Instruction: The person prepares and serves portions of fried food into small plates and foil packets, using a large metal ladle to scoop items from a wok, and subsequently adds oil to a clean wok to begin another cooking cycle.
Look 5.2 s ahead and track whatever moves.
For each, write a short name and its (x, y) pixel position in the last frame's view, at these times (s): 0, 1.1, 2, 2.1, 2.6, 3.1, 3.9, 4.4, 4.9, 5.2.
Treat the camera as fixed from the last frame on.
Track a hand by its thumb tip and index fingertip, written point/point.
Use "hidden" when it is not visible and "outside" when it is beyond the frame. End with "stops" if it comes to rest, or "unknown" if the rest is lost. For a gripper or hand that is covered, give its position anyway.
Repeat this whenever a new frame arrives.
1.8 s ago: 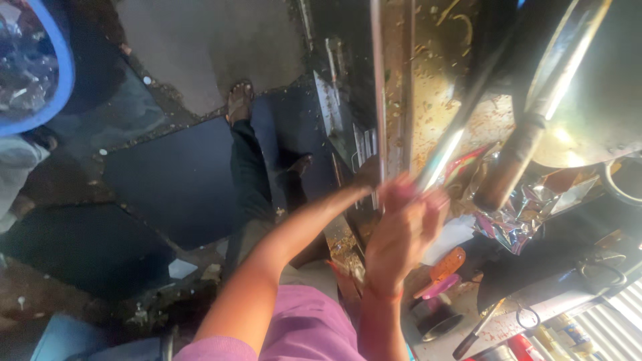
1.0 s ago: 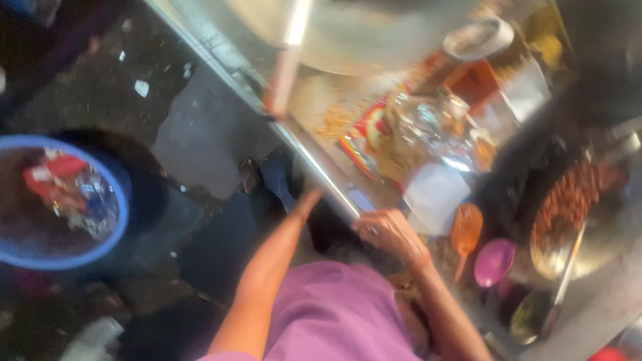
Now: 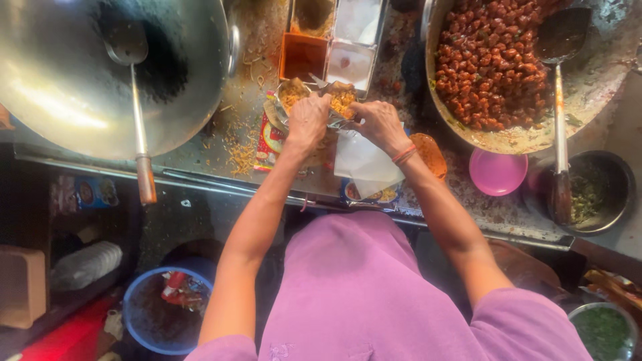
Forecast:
silver foil food packet: (341, 105) (294, 148) (241, 278) (246, 297) (237, 340) (130, 327) (31, 105) (79, 92) (117, 57) (115, 52)
left hand: (322, 106)/(325, 100) (281, 162)/(275, 161) (240, 267)/(235, 235) (236, 278)/(238, 254) (215, 328)/(220, 306) (137, 331)/(129, 309) (36, 230)/outside (14, 222)/outside (11, 218)/(2, 211) (28, 240)/(22, 232)
right hand: (347, 127)/(349, 108) (297, 174)/(303, 129) (254, 239)/(241, 236) (251, 254)/(245, 245) (239, 300)/(234, 290) (132, 314)/(122, 267) (59, 97)/outside (103, 101)/(47, 38) (116, 49)/(106, 25) (122, 42)/(100, 20)

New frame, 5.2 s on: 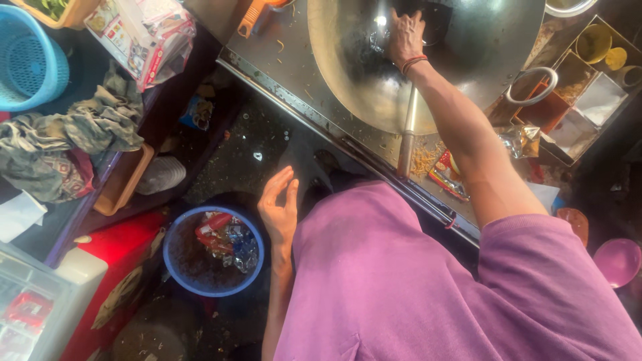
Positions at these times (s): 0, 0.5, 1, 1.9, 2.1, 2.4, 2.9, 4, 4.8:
silver foil food packet: (381, 38) (378, 77) (441, 200) (488, 229) stops
silver foil food packet: (518, 141) (518, 141) (518, 141) (465, 153) (455, 150) (452, 156) (446, 169) (451, 199) (374, 221)
left hand: (295, 180)/(292, 171) (259, 249)/(255, 240) (280, 241)/(278, 231) (470, 156)/(498, 143) (479, 137)/(477, 141) (461, 152)/(455, 158) (455, 175)/(451, 176) (507, 220)/(513, 210) (380, 239)/(384, 217)
right hand: (391, 34)/(393, 8) (382, 76)/(393, 55) (447, 211)/(423, 174) (496, 204)/(520, 183) (502, 179)/(507, 175) (524, 182)/(523, 183) (490, 198)/(512, 163) (539, 223)/(540, 213) (435, 233)/(403, 209)

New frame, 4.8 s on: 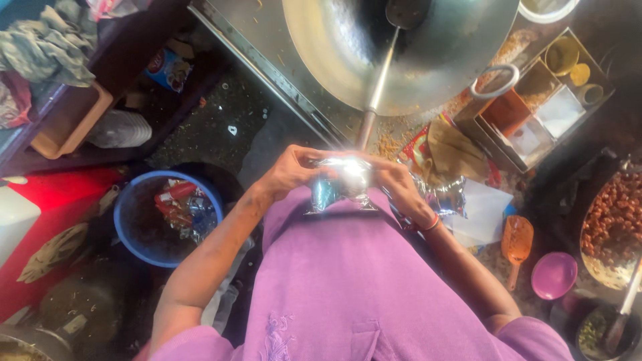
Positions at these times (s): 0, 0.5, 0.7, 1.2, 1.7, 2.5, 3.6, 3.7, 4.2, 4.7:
silver foil food packet: (441, 199) (441, 199) (441, 199) (441, 199) (441, 199) (441, 199) (469, 213) (469, 234) outside outside
silver foil food packet: (341, 185) (336, 72) (357, 57) (360, 48) (391, 22) (352, 101) outside outside outside outside
left hand: (333, 174)/(342, 159) (343, 119)/(344, 93) (340, 127)/(337, 98) (292, 131)/(284, 113) (277, 125)/(272, 113) (336, 161)/(334, 113) outside outside outside outside
right hand: (382, 171)/(360, 153) (349, 86)/(331, 84) (359, 68)/(364, 47) (365, 66)/(372, 34) (394, 41)/(410, 2) (354, 109)/(347, 95) (460, 225)/(457, 221) (443, 250)/(435, 244) outside outside

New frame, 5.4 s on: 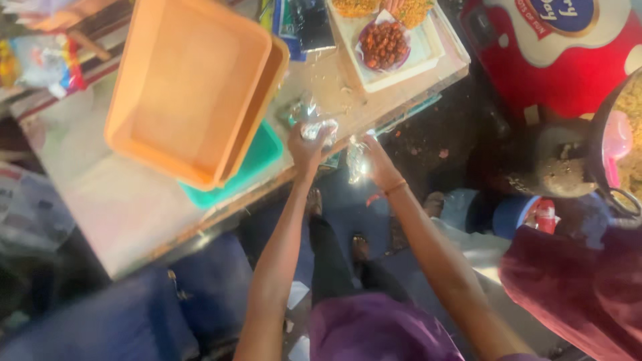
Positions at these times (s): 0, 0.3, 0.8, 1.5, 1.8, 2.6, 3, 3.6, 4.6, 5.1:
silver foil food packet: (358, 160) (302, 106) (297, 119) (297, 119) (297, 119) hidden hidden hidden hidden hidden
silver foil food packet: (319, 131) (289, 124) (276, 141) (276, 141) (276, 141) hidden hidden hidden hidden hidden
left hand: (326, 129)/(313, 125) (301, 103)/(284, 91) (291, 148)/(278, 148) (319, 264)/(308, 256) (377, 350)/(365, 339) outside outside outside outside outside
right hand: (366, 148)/(363, 137) (300, 112)/(301, 100) (305, 151)/(315, 134) (399, 357)/(404, 344) outside outside outside outside outside outside

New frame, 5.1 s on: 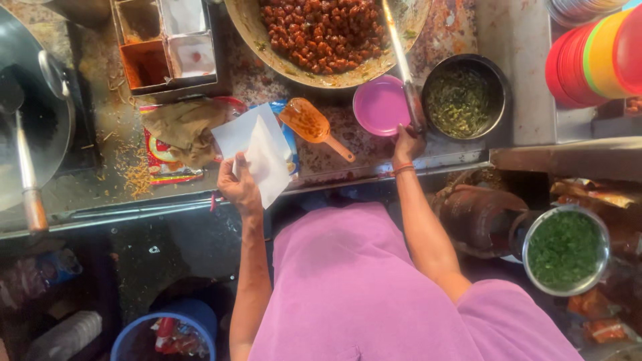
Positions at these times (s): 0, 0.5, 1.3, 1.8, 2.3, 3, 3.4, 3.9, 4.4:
pink plastic plate: (382, 105) (364, 148) (265, 192) (287, 179) (286, 161) (251, 109) (258, 48) (296, 4) (290, 0)
white paper sheet: (261, 158) (281, 123) (282, 170) (290, 175) (285, 157) (249, 110) (261, 53) (295, 6) (289, 2)
long metal ladle with dark handle: (397, 45) (397, 45) (397, 45) (397, 45) (404, 42) outside (407, 19) (394, 41) (414, 13)
left hand: (240, 154)/(246, 158) (289, 176)/(286, 162) (247, 212)/(231, 202) (246, 199)/(259, 187) (241, 182)/(253, 167) (203, 134)/(222, 116) (214, 65)/(235, 63) (248, 16)/(261, 6) (234, 13)/(252, 1)
right hand: (399, 120)/(405, 122) (387, 157)/(387, 148) (313, 184)/(300, 182) (309, 198)/(308, 170) (412, 107)/(414, 95) (411, 55)/(408, 45) (451, 83)/(442, 68) (460, 118)/(462, 82) (475, 94)/(482, 59)

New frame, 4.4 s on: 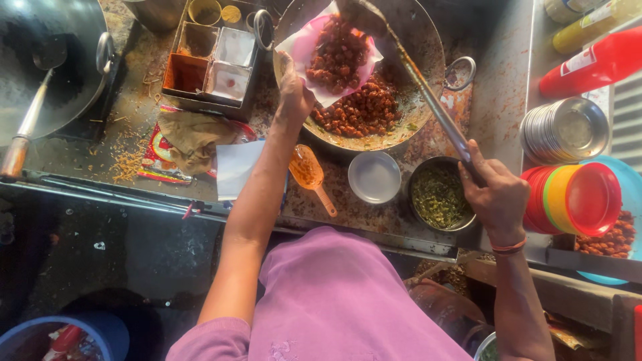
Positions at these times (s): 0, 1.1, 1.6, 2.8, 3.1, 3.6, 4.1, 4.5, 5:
pink plastic plate: (331, 56) (323, 45) (301, 55) (325, 58) (314, 66) (319, 72) (338, 68) (340, 65) (327, 70)
white paper sheet: (329, 58) (320, 48) (298, 55) (320, 60) (311, 66) (316, 72) (334, 71) (335, 68) (324, 71)
long metal ladle with dark handle: (426, 95) (390, 114) (446, 105) (431, 93) (423, 92) (430, 92) (402, 113) (405, 116) (418, 111)
left hand: (285, 50)/(301, 47) (274, 48)/(292, 29) (251, 53)/(273, 32) (262, 55)/(299, 42) (253, 61)/(288, 47) (260, 62)/(291, 49) (282, 55)/(312, 43) (282, 52)/(313, 41) (264, 69)/(291, 52)
right hand: (460, 167)/(470, 141) (435, 187)/(445, 156) (457, 151)/(468, 132) (447, 164)/(462, 138) (436, 140)/(443, 121) (442, 167)/(452, 141) (423, 191)/(432, 162) (421, 191)/(434, 164) (432, 190)/(438, 166)

